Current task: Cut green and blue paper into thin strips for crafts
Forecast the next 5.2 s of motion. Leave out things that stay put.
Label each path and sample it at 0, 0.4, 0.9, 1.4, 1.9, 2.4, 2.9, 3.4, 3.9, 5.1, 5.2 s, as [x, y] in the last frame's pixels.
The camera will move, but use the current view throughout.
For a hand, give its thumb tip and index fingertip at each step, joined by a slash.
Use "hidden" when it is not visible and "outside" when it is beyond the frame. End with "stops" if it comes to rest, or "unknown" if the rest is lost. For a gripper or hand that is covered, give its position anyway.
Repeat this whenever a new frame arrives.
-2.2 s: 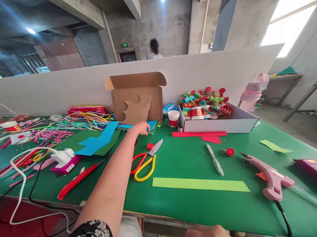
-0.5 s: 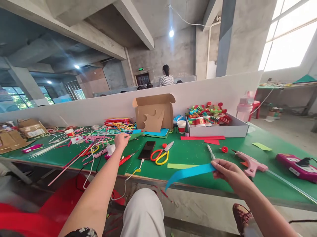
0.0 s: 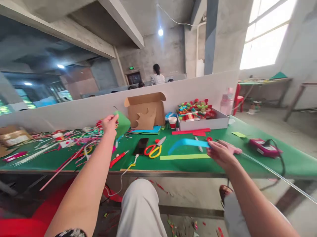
long blue paper strip: [187, 142] [207, 122] [210, 125] [185, 152] [180, 155] [182, 156] [193, 142] [190, 145] [191, 142] [185, 172] [188, 171]
large green paper sheet: [121, 124] [163, 125] [174, 140] stops
long lime green paper strip: [186, 157] [186, 157] [186, 157] [186, 157] [186, 157] [186, 157] [187, 158] [189, 154] [179, 155] [213, 93] [216, 88]
left hand: [119, 113]/[119, 115] [175, 134]/[176, 135] [184, 142]/[185, 143] [175, 142]/[185, 151] [165, 159]/[163, 156] [163, 157]/[159, 156] [166, 159]/[165, 157] [167, 153]/[169, 156] [155, 147]/[158, 150] [200, 106]/[199, 107] [208, 96]/[205, 97]
right hand: [206, 140]/[210, 144] [226, 133]/[228, 140] [227, 136]/[228, 142] [205, 145]/[204, 149] [204, 150]/[207, 152] [203, 154]/[209, 154] [213, 145]/[216, 147] [211, 147]/[213, 148] [212, 146]/[214, 148] [200, 163]/[204, 165] [201, 164]/[205, 165]

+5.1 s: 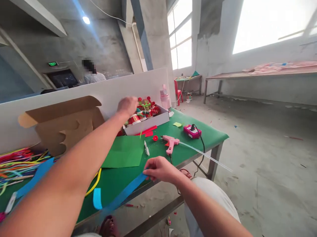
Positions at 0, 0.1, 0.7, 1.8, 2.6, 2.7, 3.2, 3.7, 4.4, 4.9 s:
long blue paper strip: [121, 197] [124, 195] [135, 187] [123, 178] [120, 182] [120, 182] [118, 183] [120, 182] [120, 188] [120, 188]
long lime green paper strip: [142, 87] [144, 82] [163, 124] [156, 128] stops
left hand: [134, 104]/[134, 105] [139, 92]/[138, 92] [153, 132]/[152, 131] [106, 190]/[101, 191] [103, 192]/[112, 190] [103, 190]/[112, 189] [109, 187]/[112, 192] [108, 186]/[109, 191] [110, 194]/[114, 196] [111, 193]/[114, 198]
right hand: [141, 173]/[145, 173] [142, 173]/[145, 173] [148, 171]/[152, 171] [141, 163]/[144, 160] [121, 185]/[119, 184] [120, 185]/[119, 184] [119, 186]/[120, 183] [129, 175]/[129, 177] [124, 187]/[124, 189] [123, 188]/[122, 190]

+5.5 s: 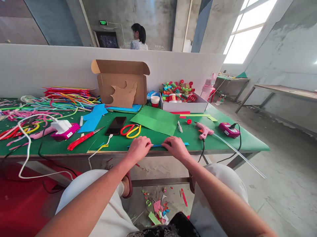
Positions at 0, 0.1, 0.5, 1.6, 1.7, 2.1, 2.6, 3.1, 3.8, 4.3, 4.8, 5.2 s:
long blue paper strip: [158, 145] [157, 145] [157, 145] [164, 145] [165, 145] [160, 145] [162, 145] [156, 144] stops
left hand: [151, 143]/[149, 148] [151, 143]/[148, 147] [151, 143]/[149, 145] [154, 149]/[162, 147] [154, 149]/[161, 147] [155, 151]/[160, 150] [155, 151]/[162, 148] [136, 139]/[134, 138] [133, 144]/[129, 148] [130, 147]/[131, 150] [130, 141]/[133, 147] [128, 141]/[132, 145]
right hand: [162, 143]/[163, 146] [162, 143]/[164, 146] [162, 144]/[165, 145] [183, 142]/[182, 143] [184, 141]/[183, 141] [156, 161]/[159, 143] [160, 160]/[162, 144] [160, 160]/[159, 145] [150, 161]/[150, 144] [149, 161]/[148, 144] [151, 161]/[147, 143] [151, 160]/[149, 141]

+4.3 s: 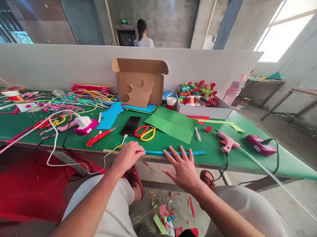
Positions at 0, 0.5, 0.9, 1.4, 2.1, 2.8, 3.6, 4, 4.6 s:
long blue paper strip: [169, 153] [168, 151] [170, 150] [167, 148] [172, 148] [169, 149] [168, 150] [174, 148] [171, 150]
left hand: [144, 152]/[144, 155] [145, 146]/[146, 152] [142, 145]/[146, 150] [144, 144]/[147, 148] [150, 149]/[152, 151] [148, 149]/[147, 153] [147, 149]/[146, 152] [167, 156]/[166, 145] [155, 161]/[152, 148]
right hand: [162, 170]/[163, 150] [164, 170]/[162, 150] [164, 168]/[163, 148] [160, 167]/[161, 147] [159, 152]/[158, 153] [165, 148]/[167, 152] stops

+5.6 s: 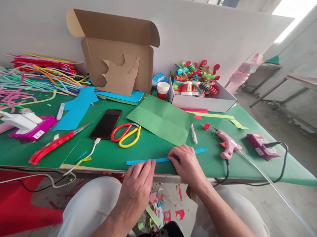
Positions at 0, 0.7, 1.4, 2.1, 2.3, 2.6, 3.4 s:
long blue paper strip: [167, 159] [168, 163] [167, 162] [167, 157] [167, 159] [167, 159] [161, 164]
left hand: [144, 175]/[155, 162] [144, 177]/[155, 165] [142, 177]/[155, 165] [193, 177]/[183, 152] [171, 181]/[164, 155] [147, 181]/[143, 159] [129, 191]/[132, 169]
right hand: [170, 155]/[170, 160] [150, 194]/[156, 160] [182, 178]/[185, 154] [193, 167]/[184, 154] [193, 167]/[184, 153] [193, 167]/[184, 153] [125, 194]/[136, 162]

